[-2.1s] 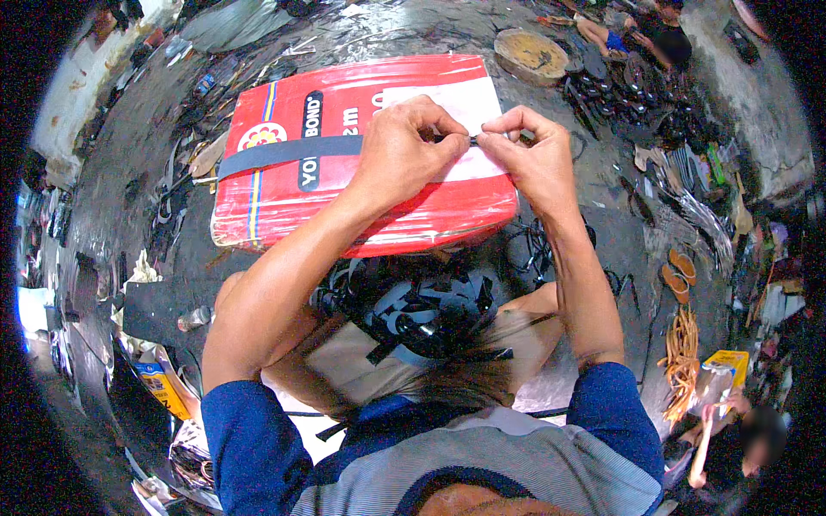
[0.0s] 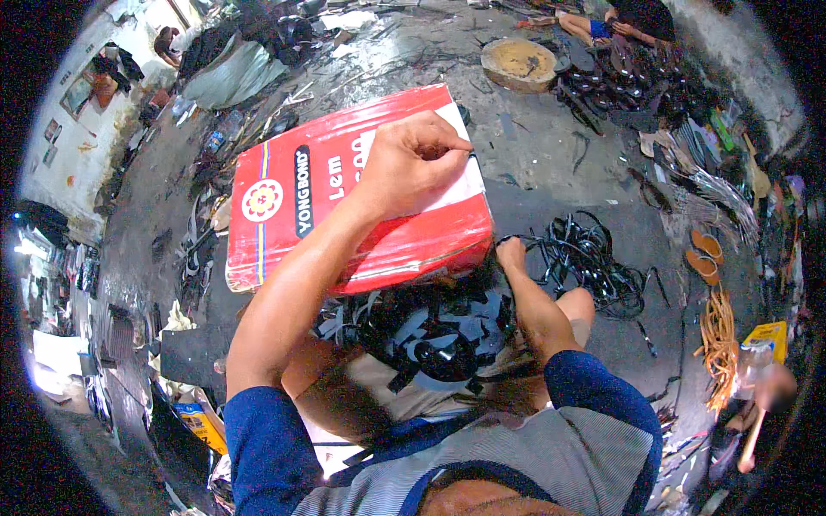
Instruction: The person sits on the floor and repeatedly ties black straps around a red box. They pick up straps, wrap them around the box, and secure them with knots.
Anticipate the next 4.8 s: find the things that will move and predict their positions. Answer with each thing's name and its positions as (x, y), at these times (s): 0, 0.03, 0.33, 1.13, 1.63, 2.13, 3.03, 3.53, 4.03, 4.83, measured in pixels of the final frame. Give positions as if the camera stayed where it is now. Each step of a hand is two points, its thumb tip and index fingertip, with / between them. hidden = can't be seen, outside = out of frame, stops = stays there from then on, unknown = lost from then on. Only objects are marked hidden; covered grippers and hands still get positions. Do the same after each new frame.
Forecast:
black strap: (492, 206) (496, 204) (522, 208) (529, 252) hidden hidden hidden hidden hidden hidden
black strap: hidden hidden hidden hidden (488, 344) (385, 361) (411, 266) (436, 268) (471, 309) (466, 329)
left hand: (465, 151)/(467, 151) (466, 150)/(470, 148) (479, 151)/(492, 145) (490, 165)/(502, 142) (482, 355)/(492, 317) (417, 368)/(381, 361) (398, 267)/(396, 278) (431, 267)/(441, 272) (462, 316)/(468, 318) (453, 332)/(459, 331)
right hand: (500, 245)/(504, 247) (502, 247)/(507, 248) (537, 244)/(542, 245) (540, 255)/(551, 252) (480, 345)/(469, 335) (412, 365)/(399, 319) (427, 262)/(433, 257) (443, 281)/(459, 272) (478, 320)/(482, 310) (469, 321)/(472, 322)

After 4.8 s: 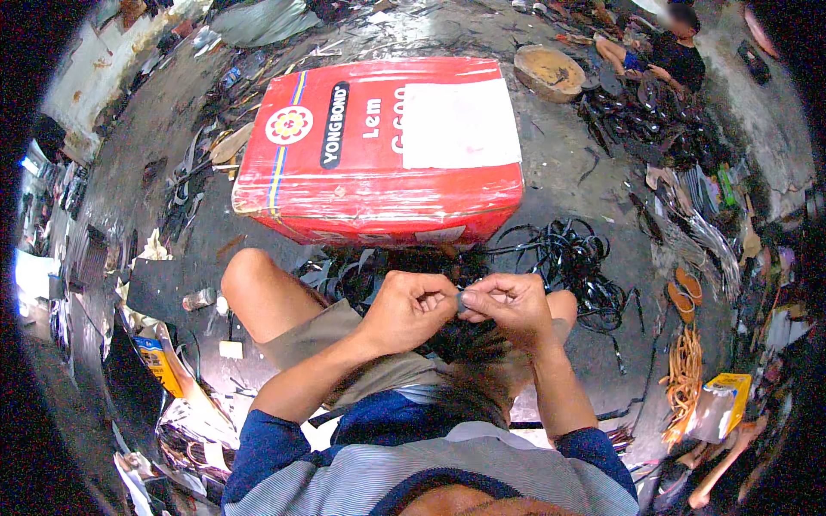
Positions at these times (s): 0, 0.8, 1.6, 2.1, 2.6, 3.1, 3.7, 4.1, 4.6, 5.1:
black strap: (461, 303) (446, 309) (357, 137) (361, 129) (363, 125) (362, 128) (364, 130) (368, 133) (367, 142) (510, 183)
left hand: (449, 303)/(453, 303) (427, 305)/(438, 300) (213, 175)/(206, 181) (487, 128)/(486, 113) (490, 136)/(489, 122) (484, 126)/(479, 124) (499, 122)/(491, 124) (503, 122)/(497, 123) (499, 121)/(495, 123) (503, 122)/(503, 122)
right hand: (465, 295)/(466, 298) (585, 273)/(589, 272) (526, 110)/(524, 97) (498, 124)/(506, 111) (506, 137)/(507, 121) (503, 130)/(506, 121) (517, 117)/(520, 131) (509, 73)/(526, 90) (491, 180)/(489, 189) (497, 233)/(496, 235)

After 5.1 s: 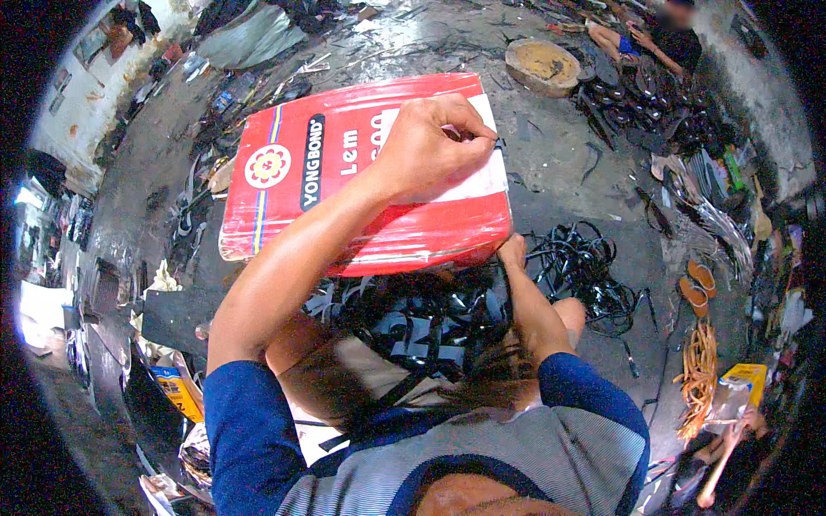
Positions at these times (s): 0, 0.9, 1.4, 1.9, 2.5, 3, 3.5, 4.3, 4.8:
black strap: (507, 193) (530, 255) hidden hidden hidden hidden hidden hidden hidden
black strap: hidden hidden (486, 325) (353, 165) (326, 174) (335, 167) (333, 164) (338, 163) (340, 161)
left hand: (487, 142)/(487, 140) (482, 153)/(504, 139) (496, 349)/(496, 247) (216, 186)/(221, 195) (457, 158)/(456, 115) (466, 163)/(461, 147) (466, 156)/(464, 145) (475, 147)/(471, 148) (479, 143)/(479, 143)
right hand: (502, 240)/(500, 242) (541, 272)/(532, 251) (497, 325)/(488, 311) (498, 174)/(511, 176) (462, 148)/(468, 132) (486, 162)/(486, 146) (490, 154)/(492, 141) (499, 129)/(503, 151) (486, 90)/(504, 102)

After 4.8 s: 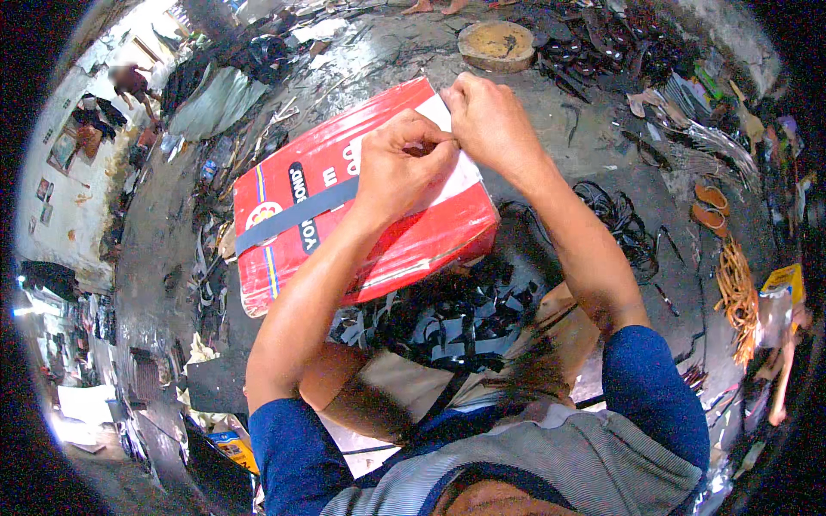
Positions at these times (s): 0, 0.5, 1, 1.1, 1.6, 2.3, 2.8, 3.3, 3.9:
black strap: (329, 199) (322, 214) (479, 189) (471, 196) (518, 189) hidden hidden hidden hidden
black strap: hidden hidden hidden hidden hidden hidden (485, 299) (310, 201) (325, 219)
left hand: (449, 143)/(449, 143) (446, 146)/(447, 146) (451, 143)/(452, 142) (438, 147)/(439, 147) (440, 154)/(449, 143) (449, 204)/(472, 181) (483, 329)/(466, 276) (203, 254)/(200, 254) (439, 158)/(429, 146)
right hand: (442, 91)/(463, 96) (473, 179)/(475, 184) (505, 228)/(509, 235) (499, 239)/(502, 245) (567, 222)/(570, 221) (490, 294)/(490, 284) (516, 296)/(509, 276) (433, 151)/(435, 149) (454, 150)/(450, 130)

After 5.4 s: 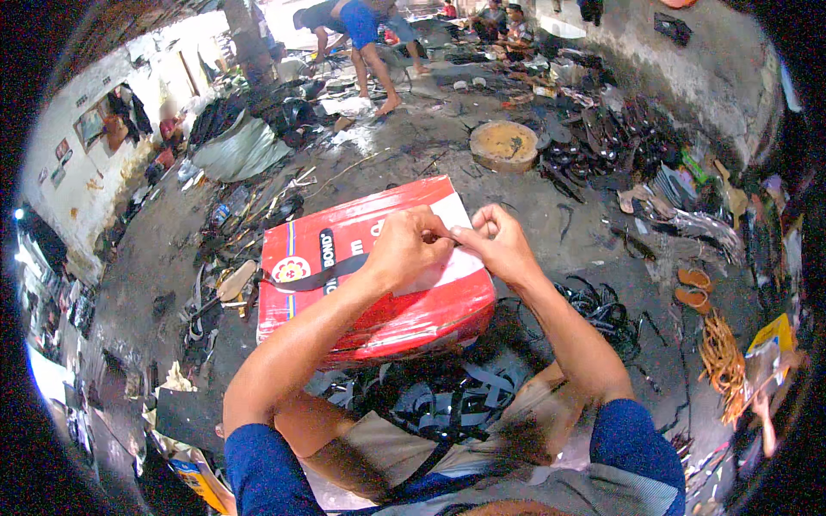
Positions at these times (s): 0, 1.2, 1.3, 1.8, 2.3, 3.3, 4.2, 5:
black strap: (342, 268) (352, 288) (465, 250) (487, 287) (587, 317) hidden hidden hidden
black strap: hidden hidden hidden hidden hidden (384, 304) (352, 273) (346, 273)
left hand: (449, 241)/(444, 241) (460, 242)/(460, 245) (456, 244)/(456, 247) (468, 236)/(469, 235) (474, 254)/(480, 224) (286, 337)/(275, 347) (450, 247)/(445, 242) (446, 250)/(442, 248)
right hand: (457, 236)/(471, 228) (481, 279)/(484, 283) (483, 299)/(486, 304) (498, 330)/(502, 331) (611, 303)/(625, 301) (474, 278)/(484, 275) (463, 246)/(464, 233) (461, 252)/(466, 240)

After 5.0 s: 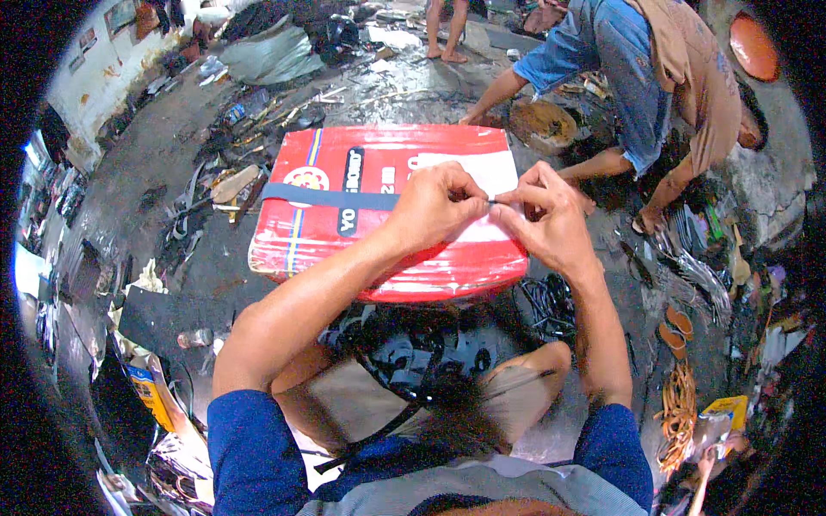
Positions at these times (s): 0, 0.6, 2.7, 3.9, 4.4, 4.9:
black strap: (368, 200) (361, 200) (497, 259) hidden hidden hidden
black strap: hidden hidden hidden (501, 345) (389, 211) (367, 209)
left hand: (482, 207)/(478, 204) (480, 202)/(473, 202) (496, 210)/(509, 205) (488, 369)/(546, 334) (239, 222)/(235, 212) (474, 202)/(472, 172)
right hand: (500, 214)/(507, 203) (495, 198)/(508, 192) (500, 305)/(505, 307) (495, 368)/(487, 354) (521, 226)/(522, 232) (493, 205)/(494, 191)

